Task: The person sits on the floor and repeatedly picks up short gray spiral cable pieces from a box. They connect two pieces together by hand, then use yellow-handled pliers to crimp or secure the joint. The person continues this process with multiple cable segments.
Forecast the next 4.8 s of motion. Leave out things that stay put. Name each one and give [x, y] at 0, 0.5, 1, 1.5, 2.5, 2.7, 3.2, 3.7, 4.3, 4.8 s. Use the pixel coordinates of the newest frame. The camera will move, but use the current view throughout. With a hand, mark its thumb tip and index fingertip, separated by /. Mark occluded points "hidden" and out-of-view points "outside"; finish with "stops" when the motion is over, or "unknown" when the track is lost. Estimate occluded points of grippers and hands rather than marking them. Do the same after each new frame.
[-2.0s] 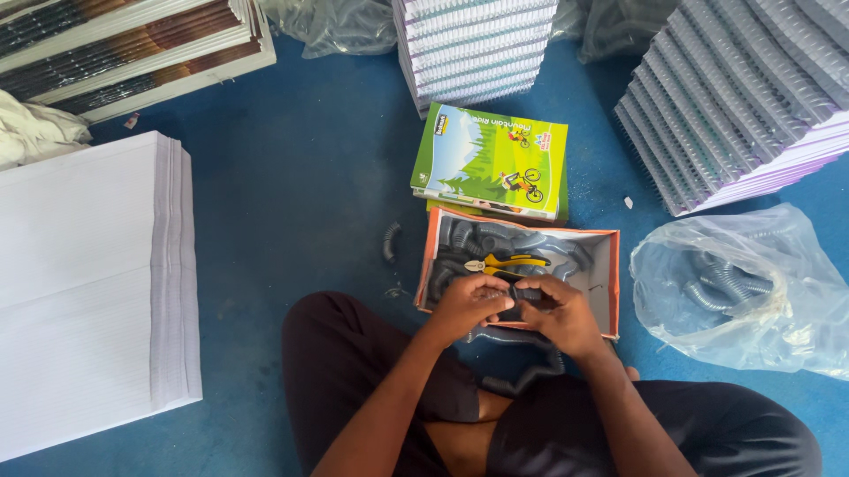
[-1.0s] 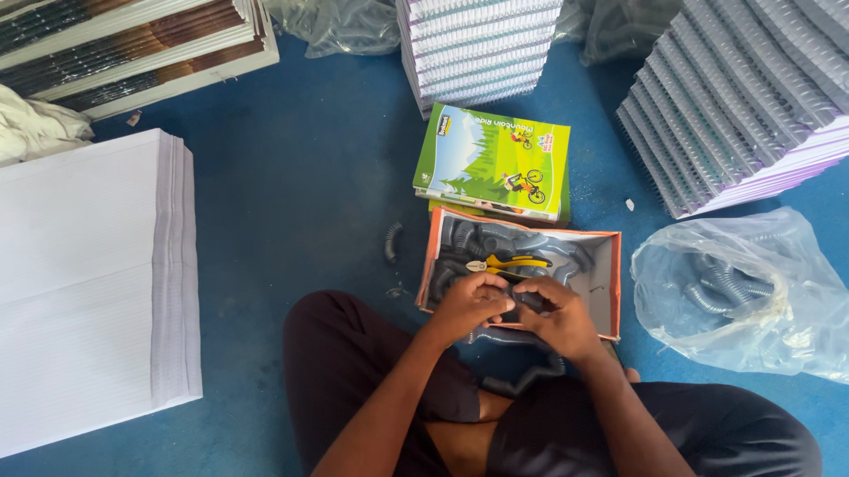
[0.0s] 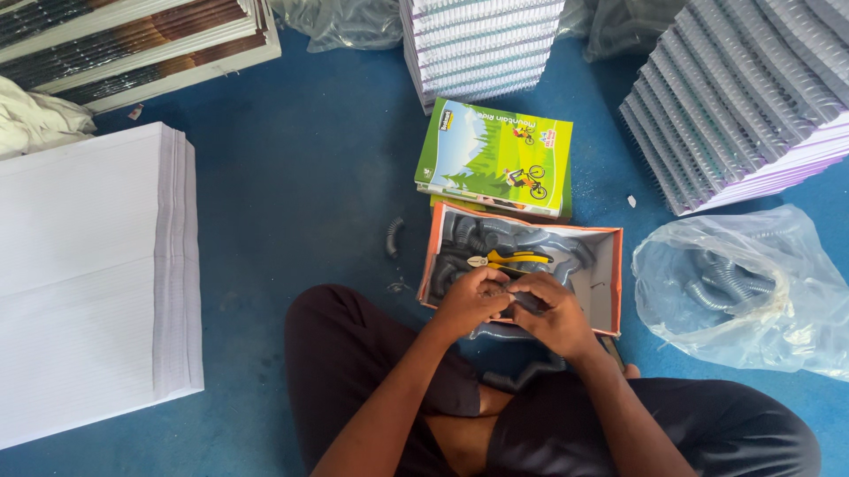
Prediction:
short gray spiral piece: [528, 301] [534, 292] [529, 301] [534, 293] [536, 288] [544, 287] [541, 296] [547, 286] stops
left hand: [511, 299]/[507, 281] [509, 299]/[510, 279] [511, 297]/[512, 280] [513, 301]/[512, 288] [517, 294]/[518, 286] [516, 291]/[521, 290] [525, 289]/[523, 285] [523, 290]/[528, 279] [525, 289]/[526, 283] [523, 291]/[523, 277]
right hand: [512, 312]/[511, 290] [523, 301]/[521, 281] [516, 312]/[509, 284] [526, 303]/[524, 283] [529, 301]/[526, 278] [542, 299]/[538, 277] [532, 310]/[524, 282] [541, 298]/[540, 277] [531, 305]/[526, 276] [534, 300]/[532, 276]

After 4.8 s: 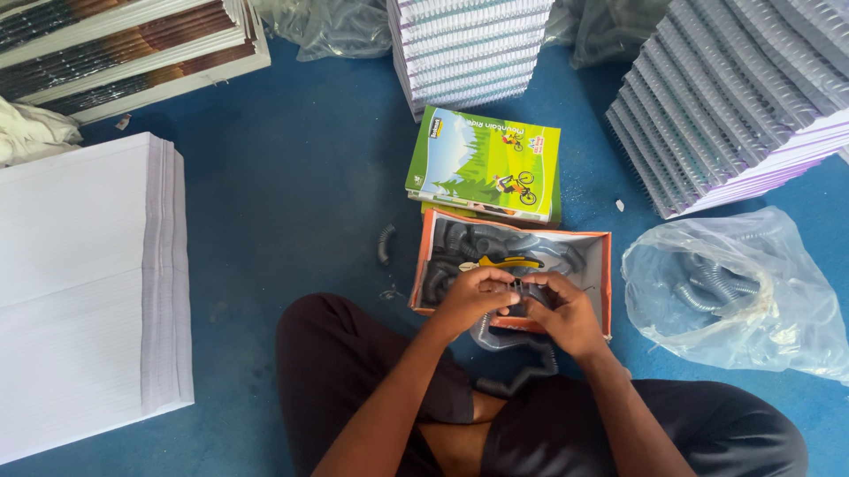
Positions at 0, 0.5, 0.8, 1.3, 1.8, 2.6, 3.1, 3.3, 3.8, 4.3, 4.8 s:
yellow-handled pliers: [495, 262] [495, 262] [495, 262] [495, 262] [495, 262] [495, 262] [495, 262] [495, 262] [497, 270] [504, 270] [519, 269]
short gray spiral piece: [533, 291] [532, 292] [528, 299] [535, 289] [527, 300] [531, 295] [525, 285] [525, 274] hidden hidden hidden
left hand: [515, 296]/[515, 282] [511, 293]/[512, 287] [514, 294]/[515, 287] [505, 294]/[513, 287] [510, 297]/[514, 291] [509, 300]/[516, 290] [504, 293]/[507, 286] [494, 282]/[494, 274] [459, 264]/[455, 256] stops
right hand: [526, 305]/[524, 281] [523, 306]/[520, 281] [518, 308]/[513, 283] [533, 300]/[531, 277] [515, 312]/[512, 282] [524, 304]/[521, 283] [514, 296]/[510, 275] [525, 283]/[517, 253] [503, 288]/[502, 265] [509, 299]/[522, 280] [531, 290]/[535, 269]

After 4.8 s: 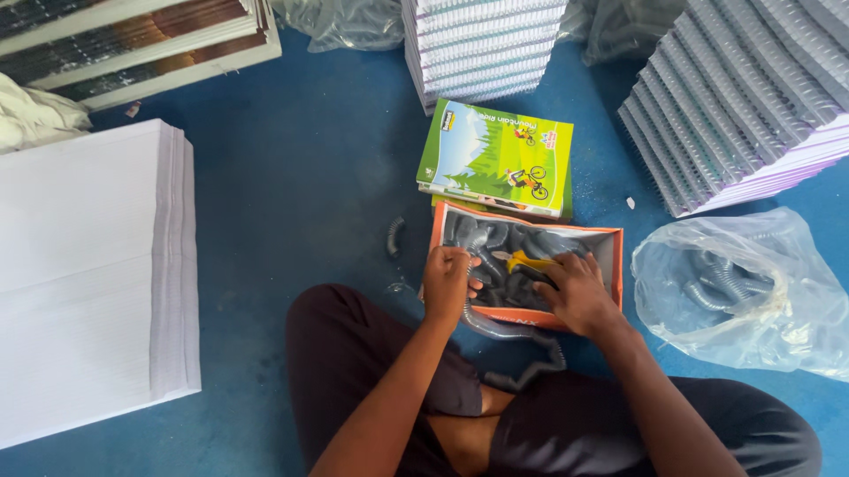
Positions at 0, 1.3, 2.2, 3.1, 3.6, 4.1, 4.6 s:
yellow-handled pliers: [527, 265] [518, 283] [530, 261] stops
left hand: [464, 254]/[463, 252] [477, 261]/[477, 259] [474, 264]/[464, 241] [507, 233]/[519, 246] [528, 280]/[532, 291] [528, 265]/[529, 266] [525, 268]/[526, 253]
right hand: [538, 286]/[542, 266] [515, 307]/[533, 285] [535, 290]/[544, 253] [522, 286]/[523, 278] [579, 253]/[572, 257] [528, 283]/[530, 271] [534, 275]/[530, 268]

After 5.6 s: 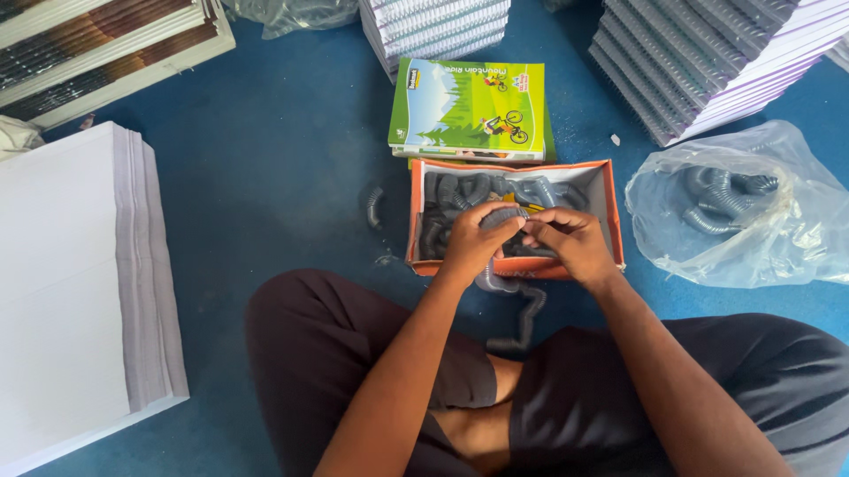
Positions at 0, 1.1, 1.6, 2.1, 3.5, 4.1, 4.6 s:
right hand: [533, 227]/[526, 222] [550, 220]/[544, 224] [536, 232]/[534, 235] [534, 235]/[531, 235] [524, 244]/[518, 220] [525, 240]/[525, 215] [527, 244]/[522, 222]

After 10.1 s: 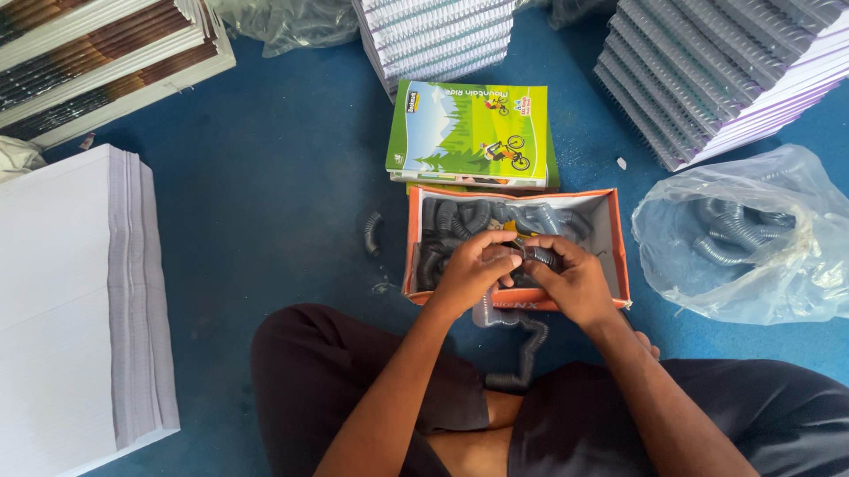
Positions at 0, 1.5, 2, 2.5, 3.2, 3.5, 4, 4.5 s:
right hand: [529, 266]/[527, 245] [523, 281]/[511, 251] [528, 272]/[523, 247] [528, 272]/[522, 246] [518, 280]/[514, 253] [528, 274]/[524, 247] [528, 269]/[525, 243] [517, 280]/[515, 253]

